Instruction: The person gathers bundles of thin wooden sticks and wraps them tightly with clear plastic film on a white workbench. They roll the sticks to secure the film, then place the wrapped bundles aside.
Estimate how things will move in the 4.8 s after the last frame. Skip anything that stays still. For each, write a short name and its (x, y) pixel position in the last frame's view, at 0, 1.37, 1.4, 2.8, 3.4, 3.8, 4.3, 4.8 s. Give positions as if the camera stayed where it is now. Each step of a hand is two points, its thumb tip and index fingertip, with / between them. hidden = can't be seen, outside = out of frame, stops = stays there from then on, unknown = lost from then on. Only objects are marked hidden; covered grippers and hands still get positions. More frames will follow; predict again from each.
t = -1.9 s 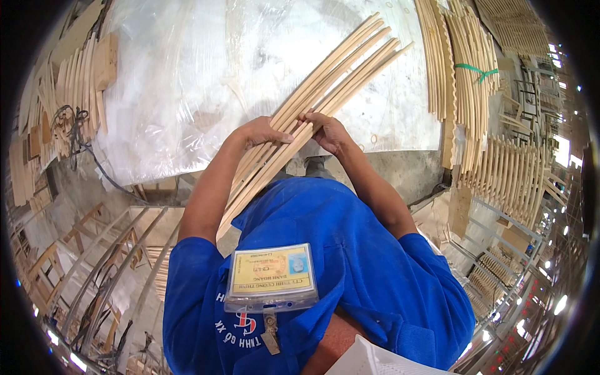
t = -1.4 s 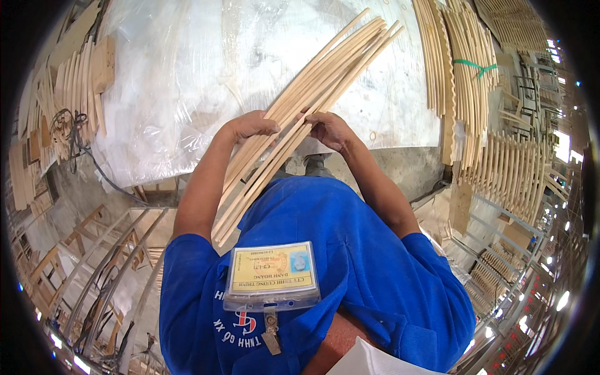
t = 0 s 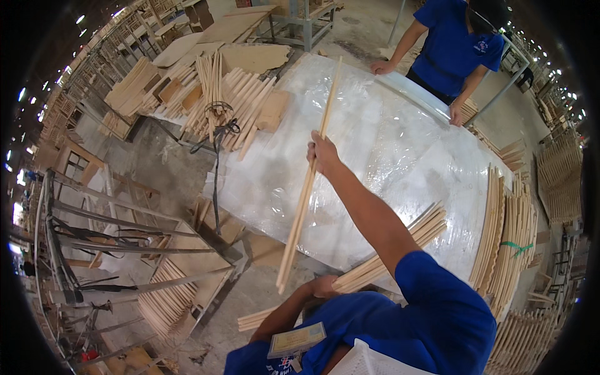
bundle of thin wooden sticks: (361, 275) (381, 248) (388, 241) (395, 195) (371, 207) (374, 214) (367, 215) (393, 216)
pair of thin wooden sticks: (311, 171) (246, 169) (246, 169) (246, 169) (261, 159) (277, 131) (229, 112) (242, 120)
left hand: (346, 295)/(343, 284) (350, 291)/(350, 277) (355, 286)/(354, 270) (437, 231)/(434, 231) (254, 197)/(243, 194) (263, 199)/(255, 207) (217, 143)/(206, 153) (398, 225)/(408, 205)
right hand: (304, 133)/(305, 137) (391, 237)/(374, 235) (397, 230)/(381, 224) (432, 277)/(437, 268) (417, 300)/(422, 296) (413, 310)/(419, 306) (419, 306)/(426, 295) (460, 298)/(465, 293)

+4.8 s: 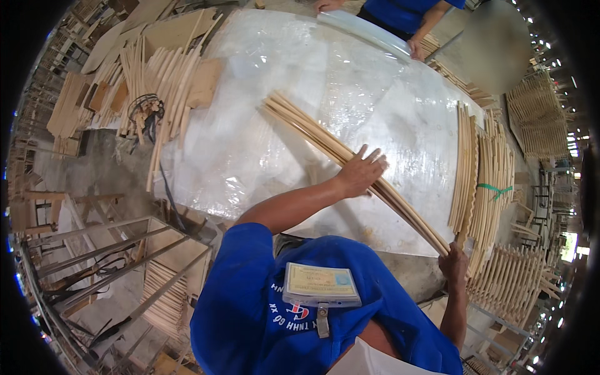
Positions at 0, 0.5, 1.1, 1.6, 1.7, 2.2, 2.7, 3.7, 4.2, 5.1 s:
bundle of thin wooden sticks: (361, 171) (385, 195) (435, 126) (370, 140) (349, 150) (335, 160) (360, 157) (333, 160) (320, 180) (307, 189)
clear plastic film: (352, 70) (352, 70) (352, 70) (352, 70) (352, 70) (352, 70) (352, 70) (352, 70) (352, 70) (358, 85)
left hand: (367, 182)/(376, 160) (339, 185)/(342, 170) (500, 134)/(502, 138) (330, 119)/(340, 109) (320, 145)/(325, 134) (367, 175)/(364, 156) (362, 169)/(361, 157) (358, 173)/(356, 159) (358, 202)/(358, 191) (348, 214)/(351, 202)
right hand: (443, 252)/(448, 247) (432, 226)/(437, 222) (379, 162)/(385, 158) (412, 185)/(413, 178) (413, 189)/(414, 182) (396, 180)/(396, 175) (442, 170)/(431, 162) (424, 157)/(422, 160) (382, 133)/(387, 120) (359, 118)/(361, 127)

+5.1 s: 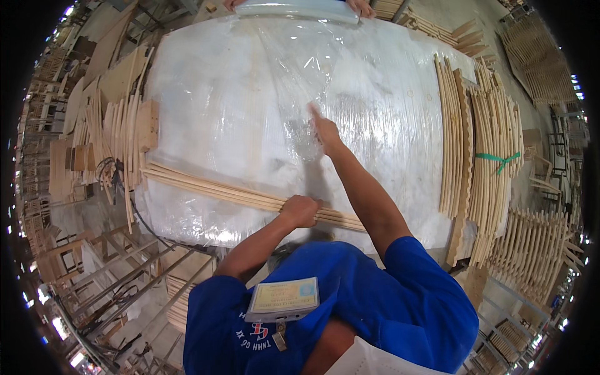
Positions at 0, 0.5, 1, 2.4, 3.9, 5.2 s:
bundle of thin wooden sticks: (267, 202) (270, 199) (271, 219) (269, 216) (267, 206) (260, 211)
clear plastic film: (305, 75) (314, 111) (333, 132) (323, 160) (331, 147) (327, 141)
left hand: (314, 221)/(317, 207) (314, 221)/(317, 211) (311, 242)/(325, 218) (296, 226)/(297, 216) (307, 216)/(303, 202) (304, 162)/(306, 166)
right hand: (310, 114)/(314, 124) (338, 181)/(343, 192) (348, 202)/(355, 211) (364, 220)/(365, 224) (349, 214)/(357, 197) (348, 215)/(358, 199)

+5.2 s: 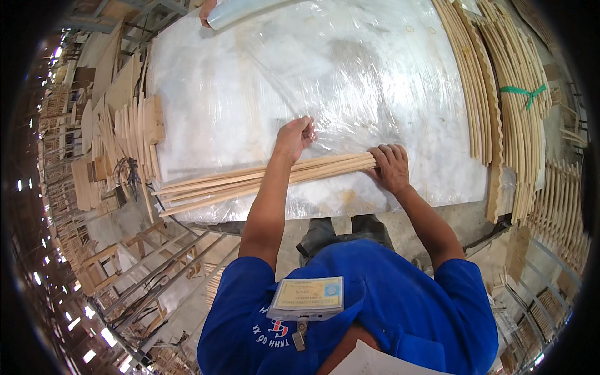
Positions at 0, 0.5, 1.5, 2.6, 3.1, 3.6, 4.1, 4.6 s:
bundle of thin wooden sticks: (267, 177) (290, 174) (290, 163) (303, 138) (293, 138) (293, 138) (275, 148) (265, 130)
clear plastic film: (323, 89) (330, 98) (325, 82) (339, 63) (325, 64) (324, 66) (308, 72) (301, 65)
left hand: (306, 118)/(310, 122) (357, 176)/(352, 152) (352, 148)/(351, 141) (353, 138)/(347, 121) (349, 137)/(339, 116) (351, 135)/(338, 118) (340, 125)/(333, 120) (359, 120)/(336, 105)
right hand: (365, 168)/(372, 147) (370, 166)/(371, 147) (367, 158)/(375, 133) (360, 122)/(366, 119) (365, 108)/(368, 113) (375, 116)/(378, 107) (353, 116)/(358, 109) (354, 105)/(360, 90)

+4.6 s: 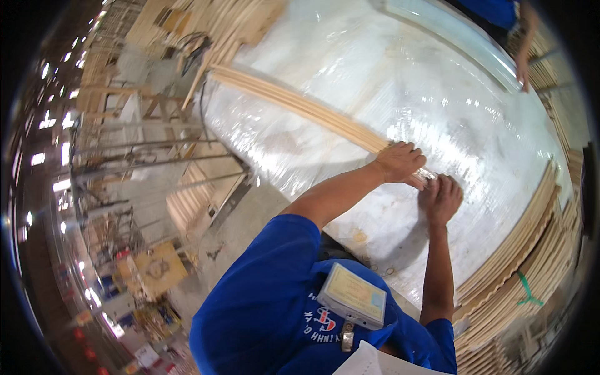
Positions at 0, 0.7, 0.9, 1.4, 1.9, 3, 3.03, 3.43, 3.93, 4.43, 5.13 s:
bundle of thin wooden sticks: (347, 127) (365, 185) (376, 168) (394, 152) (379, 169) (388, 153) (383, 165) (383, 171) (387, 123) (375, 182) (392, 127)
clear plastic film: (422, 108) (441, 143) (445, 133) (457, 125) (443, 137) (447, 127) (444, 135) (445, 133) (436, 110) (434, 144) (442, 116)
left hand: (420, 192)/(416, 163) (420, 208)/(415, 197) (433, 170)/(427, 158) (433, 185)/(425, 165) (428, 191)/(431, 170) (412, 185)/(426, 170) (407, 192)/(421, 177) (426, 180)/(435, 156) (428, 170)/(430, 142) (408, 206)/(411, 175) (429, 167)/(425, 137)
right hand: (428, 178)/(442, 172) (436, 213)/(445, 208) (435, 195)/(447, 182) (443, 180)/(451, 183) (438, 203)/(440, 204) (421, 188)/(440, 185) (416, 195)/(435, 192) (438, 183)/(454, 174) (439, 160)/(453, 151) (413, 211)/(428, 204) (444, 172)/(462, 169)

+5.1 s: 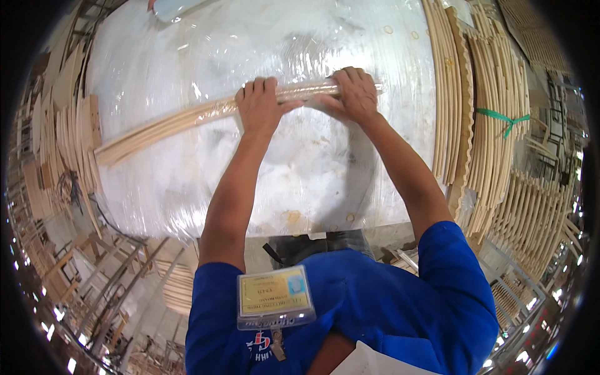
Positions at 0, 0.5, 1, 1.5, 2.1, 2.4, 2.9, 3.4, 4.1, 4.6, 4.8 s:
bundle of thin wooden sticks: (236, 103) (259, 158) (244, 103) (276, 167) (273, 109) (257, 91) (240, 157) (225, 101) (279, 162) (254, 123) (239, 109)
clear plastic film: (272, 52) (297, 87) (280, 46) (294, 86) (288, 40) (272, 38) (274, 76) (265, 31) (295, 78) (269, 55) (277, 35)
left hand: (301, 103)/(274, 82) (335, 163)/(305, 137) (297, 113)/(268, 86) (301, 171)/(273, 155) (288, 98)/(258, 72) (291, 87)/(263, 72) (300, 152)/(270, 131) (283, 98)/(259, 76) (301, 167)/(282, 147) (290, 68)/(267, 55) (293, 97)/(266, 76)
right hand: (317, 96)/(333, 77) (347, 160)/(363, 140) (333, 74)/(347, 53) (325, 173)/(341, 144) (310, 64)/(328, 37) (295, 97)/(319, 70) (304, 156)/(318, 126) (289, 57)/(304, 27) (319, 169)/(337, 145) (312, 102)/(320, 75) (313, 62)/(330, 34)

